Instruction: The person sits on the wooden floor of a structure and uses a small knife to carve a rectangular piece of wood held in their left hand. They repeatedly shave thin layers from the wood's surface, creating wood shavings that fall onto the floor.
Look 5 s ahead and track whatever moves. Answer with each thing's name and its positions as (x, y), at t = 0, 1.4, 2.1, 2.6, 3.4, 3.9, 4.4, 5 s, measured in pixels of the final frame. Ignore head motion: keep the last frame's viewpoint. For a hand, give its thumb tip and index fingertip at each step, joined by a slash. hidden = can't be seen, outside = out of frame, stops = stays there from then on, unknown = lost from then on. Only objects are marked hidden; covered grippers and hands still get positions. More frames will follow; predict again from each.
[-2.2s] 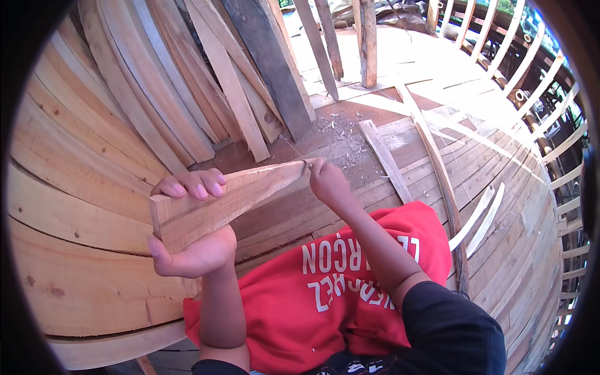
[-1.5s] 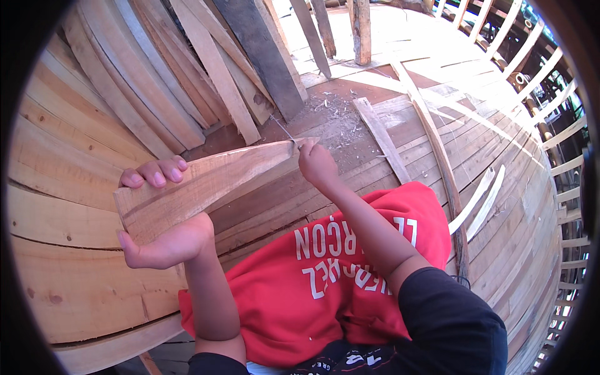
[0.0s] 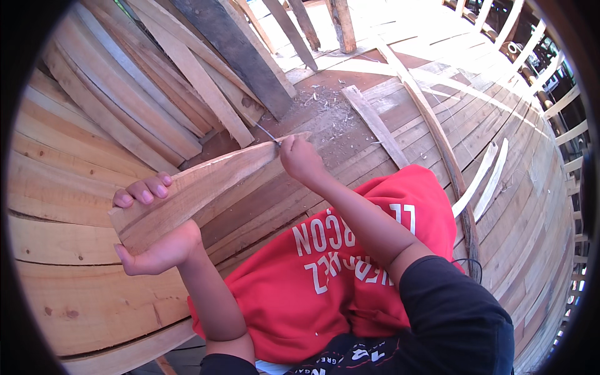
tapered wooden piece: (199, 188) (218, 187) (238, 192) (222, 197) (221, 192) (208, 181) (243, 164) (235, 188)
small carving knife: (279, 143) (266, 155) (275, 154) (277, 156) (278, 155) (315, 150) (331, 162) (324, 148)
left hand: (116, 251)/(127, 205) (120, 250)/(132, 218) (131, 265)/(166, 247) (117, 237)/(143, 235) (113, 230)/(138, 229) (136, 215)/(143, 200) (174, 209)/(181, 197) (176, 196)/(177, 148)
right hand: (291, 139)/(294, 156) (287, 143)/(290, 157) (291, 147)/(296, 159) (290, 154)/(294, 168) (295, 151)/(297, 164) (315, 151)/(323, 162) (335, 177)/(338, 174) (320, 153)/(321, 159)

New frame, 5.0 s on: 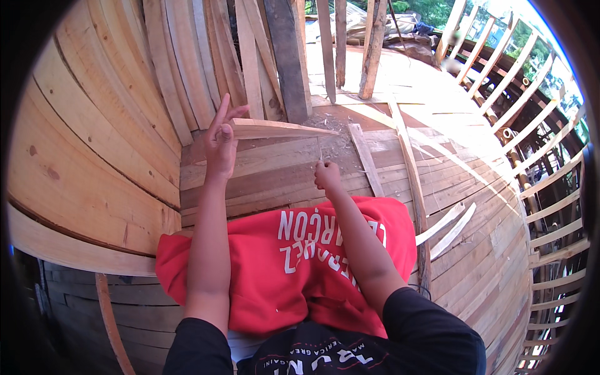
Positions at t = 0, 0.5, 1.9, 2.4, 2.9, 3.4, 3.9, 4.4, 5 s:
tapered wooden piece: (274, 129) (274, 129) (317, 148) (305, 143) (311, 142) (303, 139) (298, 139) (302, 133) (299, 144)
small carving knife: (322, 160) (330, 143) (309, 146) (286, 145) (307, 140) (299, 140) (281, 140) (295, 138) (285, 145)
left hand: (222, 126)/(230, 99) (271, 133)/(283, 116) (253, 151)/(277, 142) (245, 147)/(265, 141) (251, 145)/(271, 141) (244, 143)/(261, 137) (245, 145)/(261, 143) (237, 137)/(261, 132) (227, 137)/(254, 130)
right hand: (318, 162)/(316, 168) (333, 143)/(321, 154) (322, 140)/(311, 159) (308, 141)/(299, 162) (316, 141)/(306, 158) (312, 138)/(302, 156) (306, 137)/(296, 157) (303, 136)/(292, 153) (294, 144)/(288, 163)

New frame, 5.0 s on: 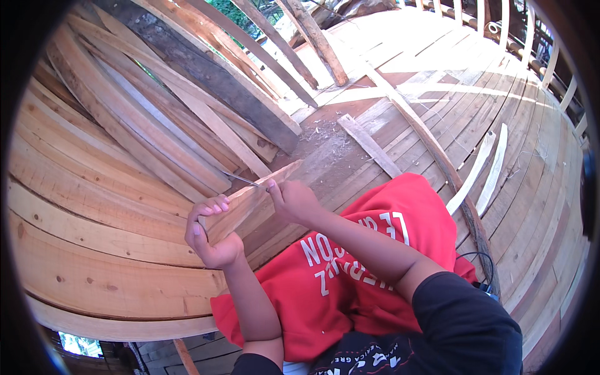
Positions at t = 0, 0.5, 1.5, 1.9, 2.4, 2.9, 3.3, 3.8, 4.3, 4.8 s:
tapered wooden piece: (246, 201) (243, 191) (226, 187) (223, 190) (227, 202) stops
small carving knife: (265, 188) (281, 178) (285, 172) (287, 171) (258, 194) (259, 192) (269, 186) (267, 185) (257, 200) (273, 185)
left hand: (190, 227)/(207, 210) (192, 207)/(208, 190) (170, 213)/(180, 197) (168, 219)/(181, 201) (169, 230)/(186, 230) stops
right hand: (270, 185)/(280, 200) (282, 179)/(289, 188) (278, 176)/(285, 186) (281, 172)/(290, 186) (271, 184)/(282, 199) (268, 186)/(277, 203) (279, 181)/(287, 196) (274, 181)/(283, 197) (270, 188)/(280, 204) (284, 181)/(291, 195)

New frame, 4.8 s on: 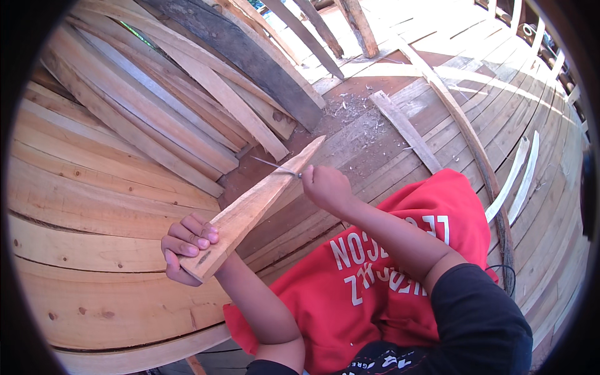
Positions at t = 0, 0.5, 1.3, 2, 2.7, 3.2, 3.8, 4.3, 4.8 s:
tapered wooden piece: (248, 210) (246, 206) (240, 207) (294, 213) (273, 218) (270, 222) (272, 198) (285, 206) (281, 203)
small carving knife: (298, 175) (316, 167) (282, 191) (324, 162) (347, 166) (363, 178) stops
left hand: (165, 252)/(192, 253) (164, 250)/(187, 253) (161, 249)/(180, 250) (214, 268)/(246, 251) (195, 261)/(219, 244) (198, 247)/(215, 231) (190, 237)/(199, 216) (205, 246)/(216, 226) (199, 245)/(209, 224)
right hand: (311, 170)/(317, 186) (319, 163)/(323, 180) (293, 181)/(301, 199) (330, 157)/(331, 170) (347, 164)/(357, 170) (490, 141)/(499, 144) (489, 340)/(501, 330) (488, 326)/(506, 316) (486, 329)/(505, 319)

